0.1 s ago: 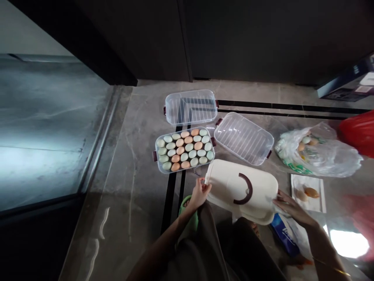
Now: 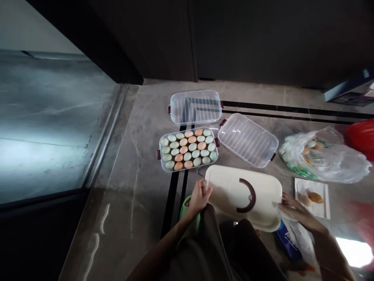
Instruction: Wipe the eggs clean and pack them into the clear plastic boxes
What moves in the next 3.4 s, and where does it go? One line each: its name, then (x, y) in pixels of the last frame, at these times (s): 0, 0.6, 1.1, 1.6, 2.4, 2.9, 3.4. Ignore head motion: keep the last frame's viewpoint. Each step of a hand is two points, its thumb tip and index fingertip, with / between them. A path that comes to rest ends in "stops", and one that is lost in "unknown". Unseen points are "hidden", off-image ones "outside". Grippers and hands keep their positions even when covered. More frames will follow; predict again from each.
white lid with dark red handle: (244, 196) (189, 154) (187, 150) stops
left hand: (210, 187)/(205, 180) (159, 156)/(159, 155) (160, 152)/(160, 153) (162, 152)/(161, 152) (162, 151)/(161, 153) (161, 151)/(160, 154) (158, 154)/(159, 156)
right hand: (281, 206)/(278, 197) (216, 147)/(216, 148) (212, 140)/(213, 142) (214, 142)/(217, 139) (213, 143)/(217, 146) (213, 141)/(217, 143) (212, 150)/(215, 147)

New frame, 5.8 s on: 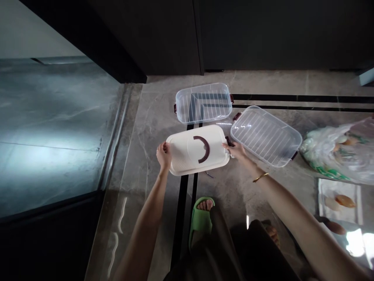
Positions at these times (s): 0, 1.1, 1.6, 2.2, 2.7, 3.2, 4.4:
left hand: (167, 143)/(167, 142) (169, 157)/(172, 160) (172, 164)/(168, 163) (172, 165)/(171, 164) (172, 163)/(169, 161) (171, 158)/(170, 157) (171, 159)/(171, 158)

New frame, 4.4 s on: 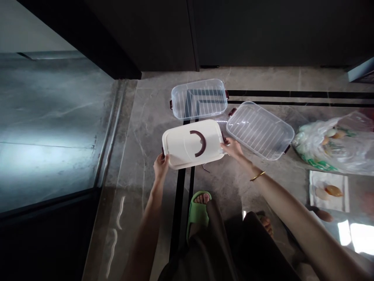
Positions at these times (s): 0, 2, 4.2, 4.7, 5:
right hand: (221, 144)/(222, 141) (221, 144)/(222, 146) (222, 144)/(224, 145) (222, 144)/(225, 145) (231, 141)/(233, 148)

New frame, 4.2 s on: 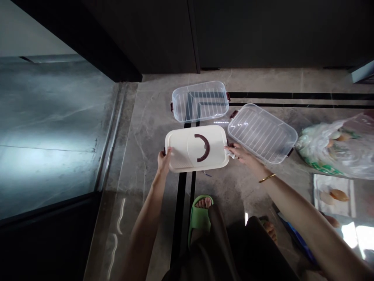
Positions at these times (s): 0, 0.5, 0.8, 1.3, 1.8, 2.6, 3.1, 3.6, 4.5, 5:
crumpled white tissue: (232, 155) (232, 154) (233, 156) (273, 174) (302, 198) (306, 184) (302, 180) (293, 165) (288, 174) (288, 174)
right hand: (223, 148)/(226, 148) (224, 147)/(226, 148) (233, 145)/(235, 151) (271, 161)/(271, 164) (309, 193)/(297, 183) (317, 180)/(303, 183) (301, 169)/(295, 177) (291, 157)/(291, 163) (341, 145)/(334, 142) (317, 141)/(318, 136)

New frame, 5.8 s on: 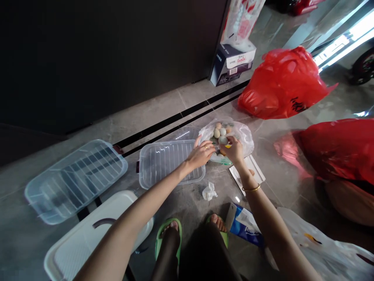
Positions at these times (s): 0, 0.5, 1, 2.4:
crumpled white tissue: (209, 191) (210, 192) (202, 185) (202, 181)
pale green egg: (223, 140) (222, 173) (212, 182) (199, 186)
left hand: (212, 152)/(217, 153) (209, 195)/(209, 190) (204, 179)/(203, 179) (192, 178)/(200, 178)
right hand: (221, 143)/(224, 139) (221, 176)/(222, 171) (212, 186)/(212, 181) (200, 189)/(195, 184)

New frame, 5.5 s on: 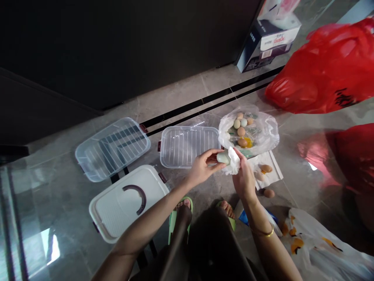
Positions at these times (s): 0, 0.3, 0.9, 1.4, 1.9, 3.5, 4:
crumpled white tissue: hidden (228, 159) (233, 167) (229, 168) (230, 170) (224, 171) (226, 168)
pale green egg: (223, 158) (222, 159) (231, 163) (225, 163) (227, 164) (211, 154) (222, 165)
left hand: (227, 166)/(224, 153) (226, 166)/(226, 155) (229, 167)/(234, 154) (226, 169)/(226, 157) (227, 170)/(230, 157) (214, 158)/(212, 150) (222, 169)/(227, 159)

